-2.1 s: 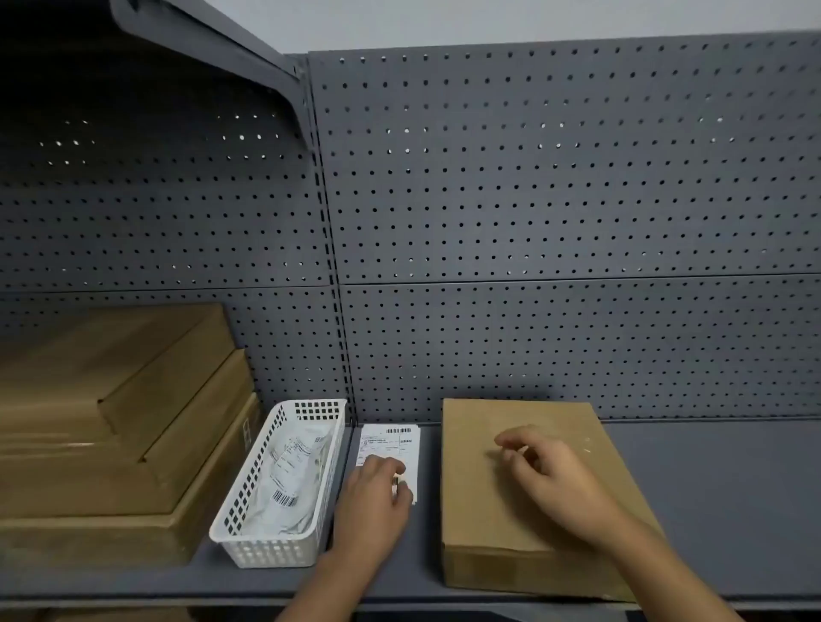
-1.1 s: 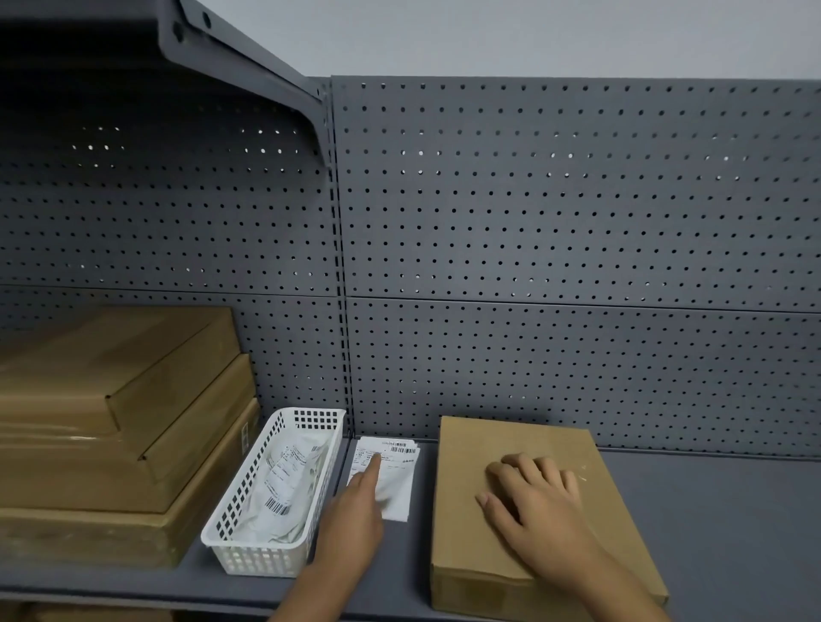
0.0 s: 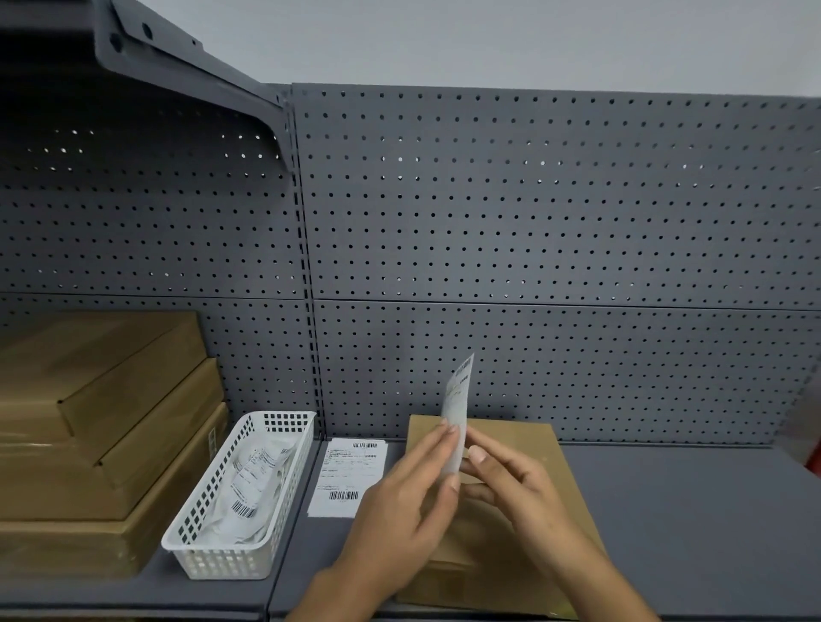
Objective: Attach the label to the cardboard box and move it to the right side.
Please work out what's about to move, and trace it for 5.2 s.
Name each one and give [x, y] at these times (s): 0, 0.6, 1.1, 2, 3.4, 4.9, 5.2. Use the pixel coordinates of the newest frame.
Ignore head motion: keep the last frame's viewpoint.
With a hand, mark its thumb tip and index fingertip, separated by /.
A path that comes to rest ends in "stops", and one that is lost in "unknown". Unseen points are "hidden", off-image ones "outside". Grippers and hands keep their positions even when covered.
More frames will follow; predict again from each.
white shipping label: [457, 415] [462, 420] [458, 417] [493, 423] [495, 412] [491, 466] [492, 428]
left hand: [457, 478]/[460, 423] [451, 470]/[462, 425] [464, 466]/[465, 419] [470, 465]/[483, 431] [474, 460]/[497, 450] [455, 409]/[466, 399] [461, 411]/[440, 382]
right hand: [475, 455]/[454, 426] [467, 473]/[461, 443] [474, 459]/[467, 435] [479, 460]/[473, 456] [471, 450]/[476, 461] [477, 421]/[476, 424] [500, 397]/[505, 407]

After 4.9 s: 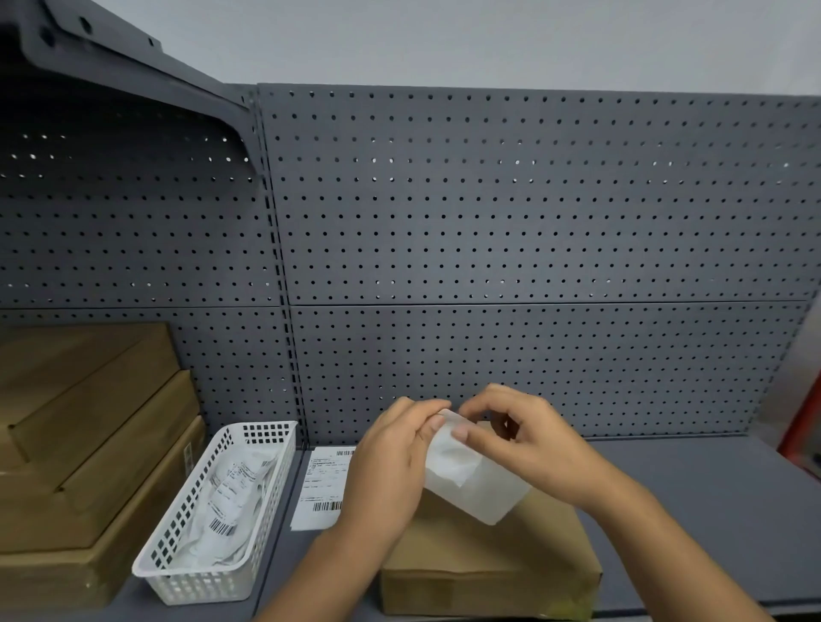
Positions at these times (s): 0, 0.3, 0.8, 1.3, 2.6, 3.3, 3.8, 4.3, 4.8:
white shipping label: [475, 471] [475, 431] [466, 410] [468, 441] [459, 438] [464, 446] [462, 432] [438, 462] [465, 470]
white label backing paper: hidden hidden [442, 410] [415, 434] [234, 494] [237, 500] [233, 503] stops
left hand: [437, 413]/[448, 402] [443, 415]/[421, 386] [453, 420]/[456, 424] [413, 435]/[419, 439] [199, 523]/[217, 527] [210, 521]/[237, 509] [308, 441]/[328, 422] [410, 437]/[427, 437] [441, 456]/[454, 446]
right hand: [459, 425]/[458, 429] [481, 399]/[487, 409] [459, 431]/[467, 443] [479, 454]/[467, 447] [482, 461]/[474, 452] [490, 469]/[482, 462] [493, 466]/[479, 451] [493, 507]/[453, 471] [506, 472]/[513, 433]

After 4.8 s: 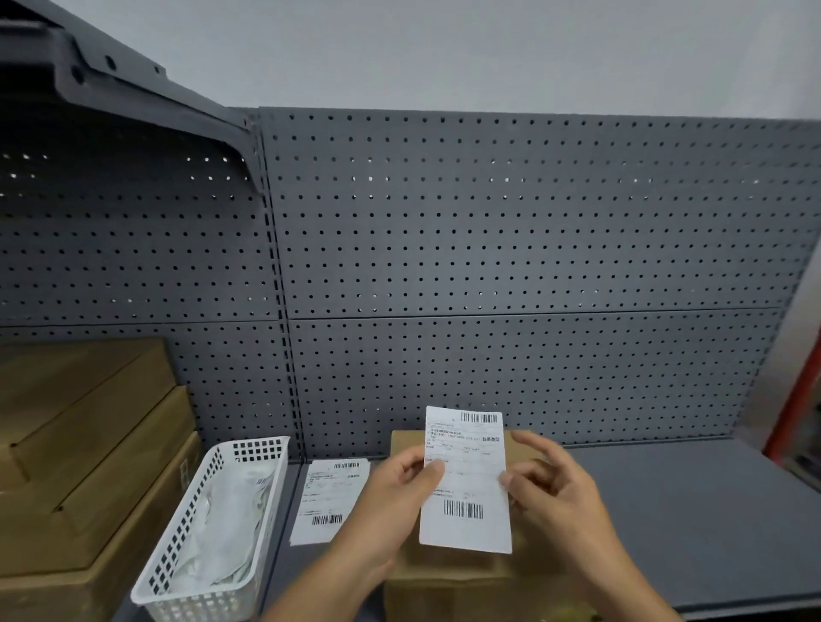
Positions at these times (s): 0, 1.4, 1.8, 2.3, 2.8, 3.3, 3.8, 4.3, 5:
left hand: [441, 465]/[453, 455] [462, 500]/[447, 450] [463, 515]/[447, 458] [463, 502]/[457, 447] [460, 493]/[449, 458] [442, 483]/[449, 463] [451, 458]/[445, 443] [441, 455]/[439, 435] [445, 437]/[435, 418]
right hand: [505, 479]/[510, 440] [487, 497]/[496, 452] [486, 503]/[494, 457] [489, 497]/[494, 449] [473, 477]/[487, 445] [484, 471]/[479, 438] [481, 461]/[482, 433] [480, 453]/[487, 409] [471, 434]/[485, 438]

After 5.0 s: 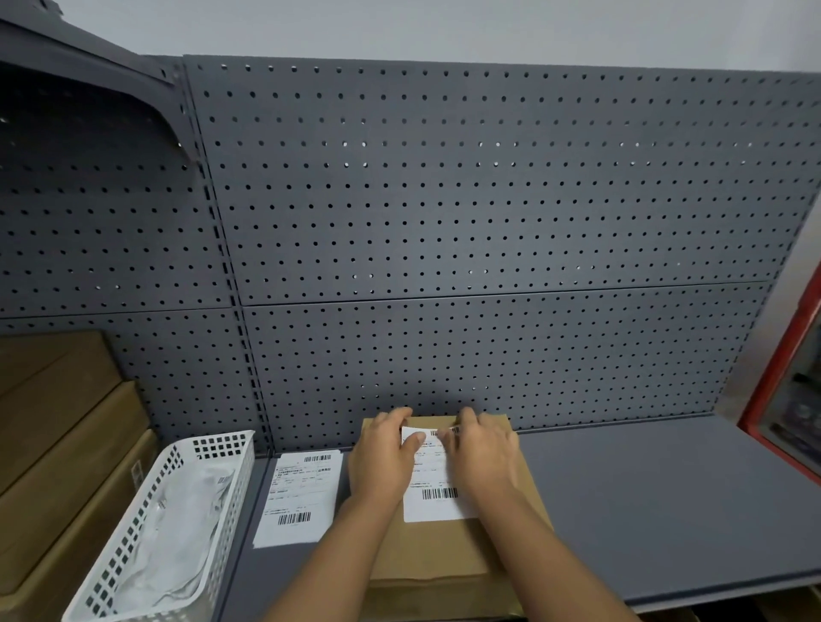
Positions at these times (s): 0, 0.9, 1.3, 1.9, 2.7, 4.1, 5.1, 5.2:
left hand: [418, 428]/[408, 407] [404, 413]/[395, 416] [395, 420]/[401, 407] [431, 467]/[433, 435] [442, 501]/[441, 462] [418, 520]/[428, 495] [376, 532]/[375, 491] [375, 526]/[379, 486]
right hand: [446, 423]/[461, 426] [464, 419]/[470, 426] [471, 416]/[467, 418] [444, 468]/[437, 436] [453, 491]/[440, 461] [460, 520]/[449, 494] [516, 506]/[509, 501] [523, 502]/[514, 495]

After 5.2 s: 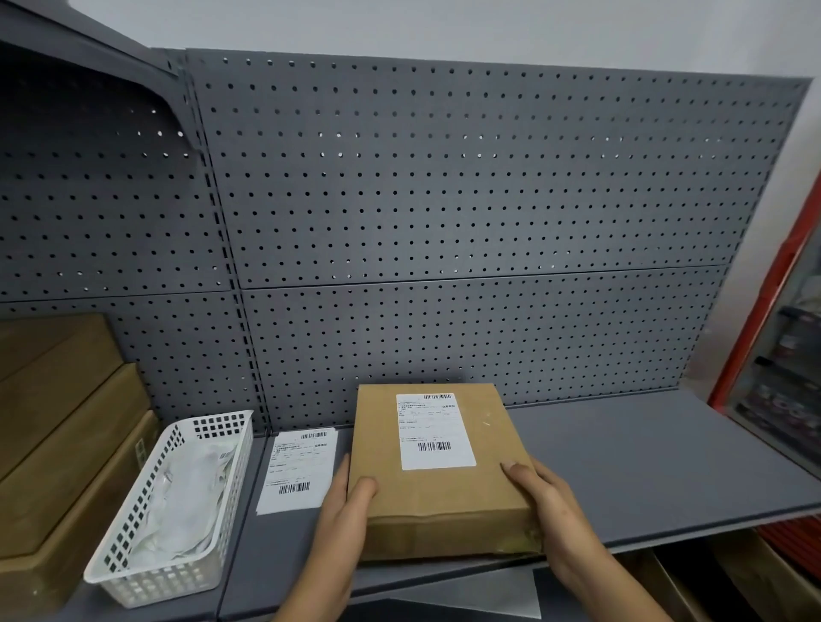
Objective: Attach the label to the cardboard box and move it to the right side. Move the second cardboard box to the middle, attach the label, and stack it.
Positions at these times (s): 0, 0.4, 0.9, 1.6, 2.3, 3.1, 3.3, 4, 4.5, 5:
wide flat cardboard box: [440, 469] [501, 444] [597, 435] [675, 431] [673, 430] [664, 431] stops
white shipping label: [434, 430] [489, 407] [581, 401] [656, 401] stops
left hand: [373, 486]/[375, 452] [436, 464]/[445, 434] [555, 449]/[518, 420] [650, 441]/[605, 418] [645, 444]/[593, 421] [619, 430]/[589, 396] [587, 433]/[560, 396] [348, 449]/[329, 414] [187, 438]/[169, 396] [21, 352]/[5, 313]
right hand: [505, 461]/[497, 457] [573, 434]/[560, 435] [672, 424]/[658, 429] [750, 416]/[735, 421] [753, 416]/[744, 415] [708, 415]/[699, 388] [668, 421]/[651, 391] [464, 434]/[457, 388] [302, 442]/[302, 396] [122, 415]/[132, 366]

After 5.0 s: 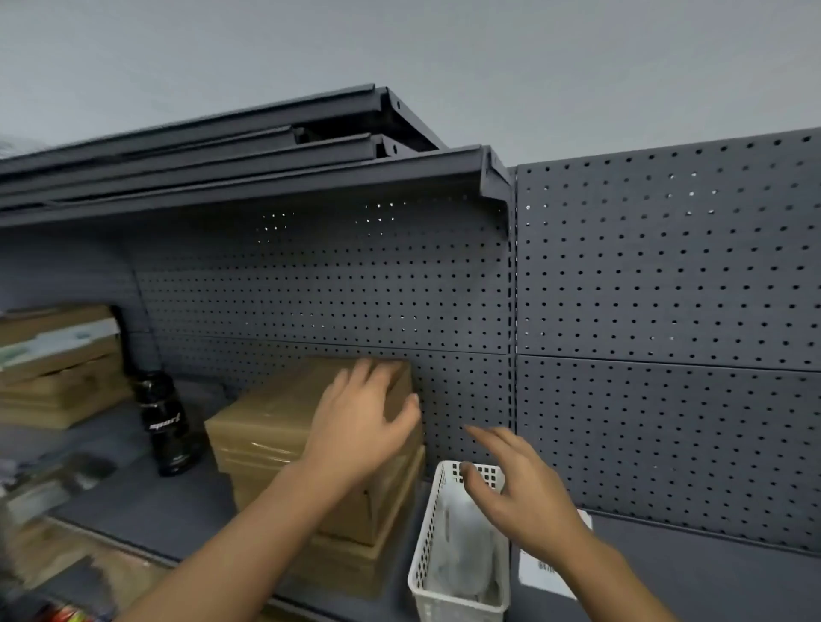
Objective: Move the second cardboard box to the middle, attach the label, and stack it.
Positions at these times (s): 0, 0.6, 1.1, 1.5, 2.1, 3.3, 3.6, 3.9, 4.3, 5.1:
taped cardboard box: [308, 423] [327, 422] [331, 420] [385, 424] [528, 454] [793, 611] [794, 610] stops
white shipping label: [554, 559] [554, 559] [554, 559] [554, 559] [554, 559] [554, 559] [554, 559] [554, 559] [554, 559] [562, 535]
left hand: [413, 394]/[397, 362] [261, 387]/[241, 385] [271, 393]/[251, 394] [323, 396]/[304, 397] [476, 426]/[458, 426] [722, 591]/[688, 578] [727, 585]/[677, 575] [682, 565]/[654, 558] [591, 584]/[572, 550] [555, 559]/[570, 514]
right hand: [465, 458]/[464, 416] [351, 414]/[383, 383] [349, 411]/[393, 383] [417, 418]/[464, 384] [631, 480]/[655, 434] outside outside outside outside outside/[803, 588]

